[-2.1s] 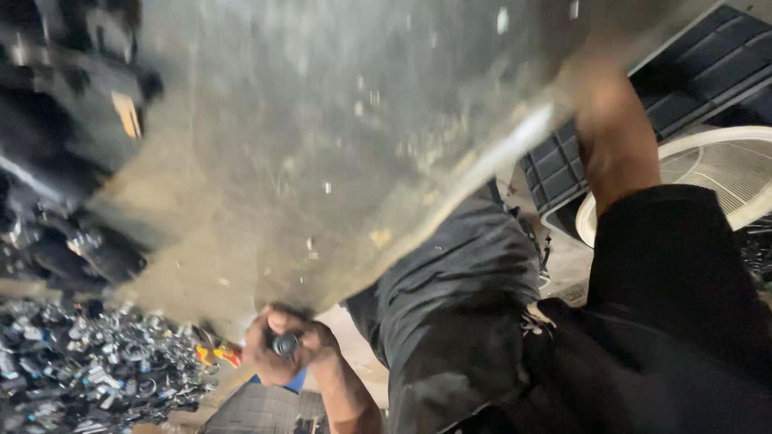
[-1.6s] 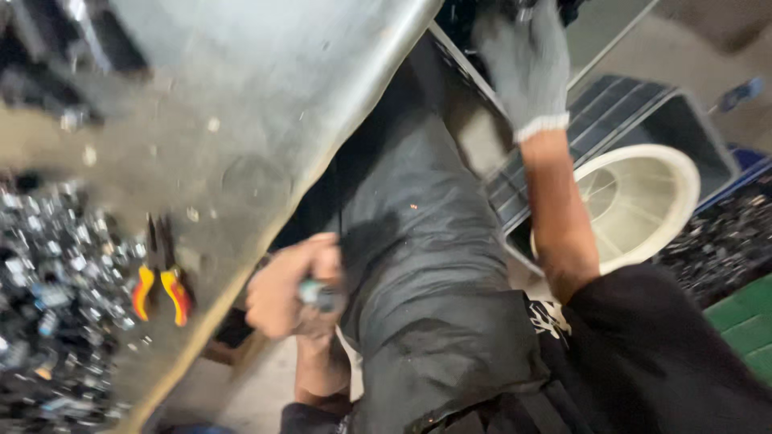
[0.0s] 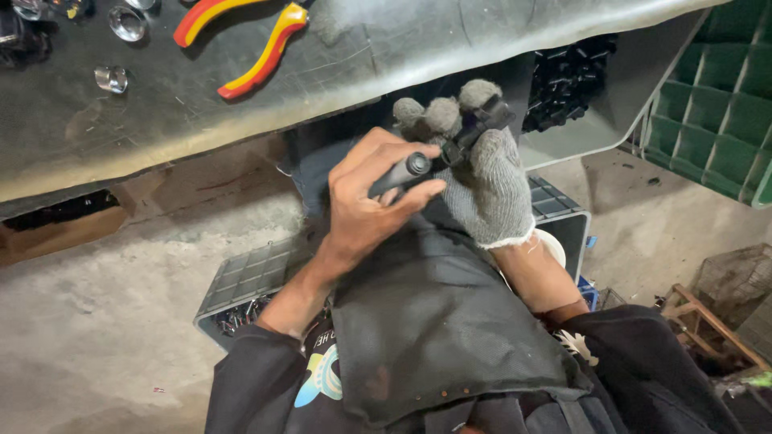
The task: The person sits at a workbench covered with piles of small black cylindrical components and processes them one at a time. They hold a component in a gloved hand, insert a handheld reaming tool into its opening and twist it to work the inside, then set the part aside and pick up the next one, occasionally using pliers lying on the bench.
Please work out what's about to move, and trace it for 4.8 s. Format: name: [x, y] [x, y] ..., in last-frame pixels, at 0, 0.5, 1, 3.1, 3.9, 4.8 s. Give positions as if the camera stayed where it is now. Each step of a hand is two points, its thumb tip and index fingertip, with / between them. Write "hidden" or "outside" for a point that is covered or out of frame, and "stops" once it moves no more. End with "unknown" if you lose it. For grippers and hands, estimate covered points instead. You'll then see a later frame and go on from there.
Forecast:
gray pen-shaped reaming tool: [401, 174] [402, 178] [227, 252] [399, 230] [414, 238] [396, 247]
black cylindrical lock housing: [475, 130] [473, 151] [446, 190] hidden hidden hidden
left hand: [439, 178]/[424, 146] [425, 171]/[410, 157] [181, 305]/[221, 263] [344, 246]/[391, 252] [397, 281]/[413, 274] [406, 273]/[418, 270]
right hand: [435, 167]/[453, 118] [470, 175]/[468, 140] [430, 192]/[424, 156] [470, 198]/[460, 209] [477, 188]/[454, 249] [496, 175]/[455, 257]

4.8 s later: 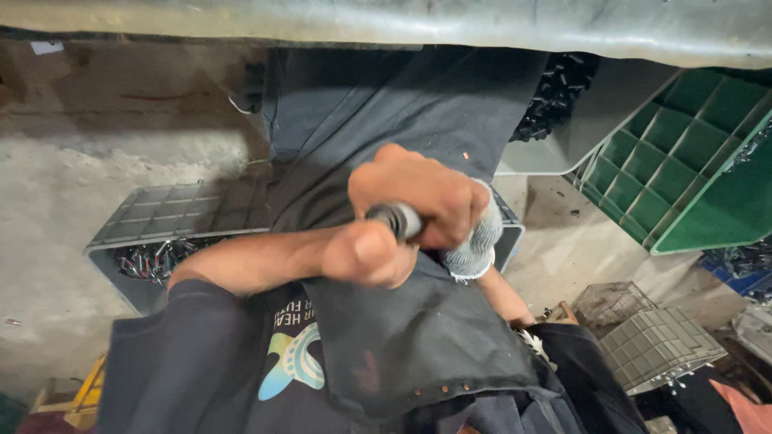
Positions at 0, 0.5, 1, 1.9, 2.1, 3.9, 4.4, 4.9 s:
gray pen-shaped reaming tool: [398, 221] [424, 195] [350, 227] [216, 129] [248, 124] [292, 147] [350, 135] [413, 153]
black cylindrical lock housing: hidden hidden hidden outside [532, 114] hidden hidden hidden
lock cylinder with blue face: hidden hidden hidden hidden hidden hidden [509, 145] [496, 133]
left hand: [417, 251]/[406, 249] [437, 197]/[419, 233] [268, 255]/[344, 239] [158, 131]/[238, 145] [220, 122]/[266, 142] [297, 155]/[304, 170] [400, 141]/[380, 147] [459, 152]/[450, 128]
right hand: [510, 171]/[453, 244] [499, 189]/[438, 251] [408, 201]/[413, 170] outside [514, 118]/[551, 80] unknown

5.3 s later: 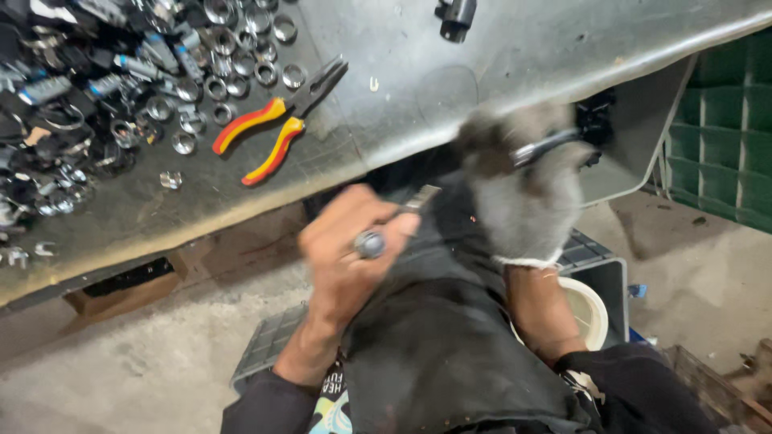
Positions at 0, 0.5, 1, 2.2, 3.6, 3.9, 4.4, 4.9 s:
gray pen-shaped reaming tool: [370, 245] [329, 245] [372, 264] [392, 292] [420, 301] [405, 296] hidden hidden
lock cylinder with blue face: [545, 146] [476, 185] [469, 209] [463, 225] hidden [460, 231] [452, 193] [459, 191]
bunch of black-headed keys: [416, 203] [369, 77] stops
left hand: [408, 211]/[394, 211] [301, 226]/[336, 201] [363, 279]/[365, 251] [399, 300]/[408, 273] [434, 325]/[431, 263] [420, 284]/[430, 246] [405, 263]/[423, 211] [412, 265]/[430, 201]
right hand: [581, 150]/[537, 144] [491, 190]/[477, 169] [456, 224]/[443, 198] [434, 244]/[443, 227] [441, 222]/[446, 233] [422, 234]/[435, 228] [418, 194]/[430, 190] [420, 197]/[434, 192]

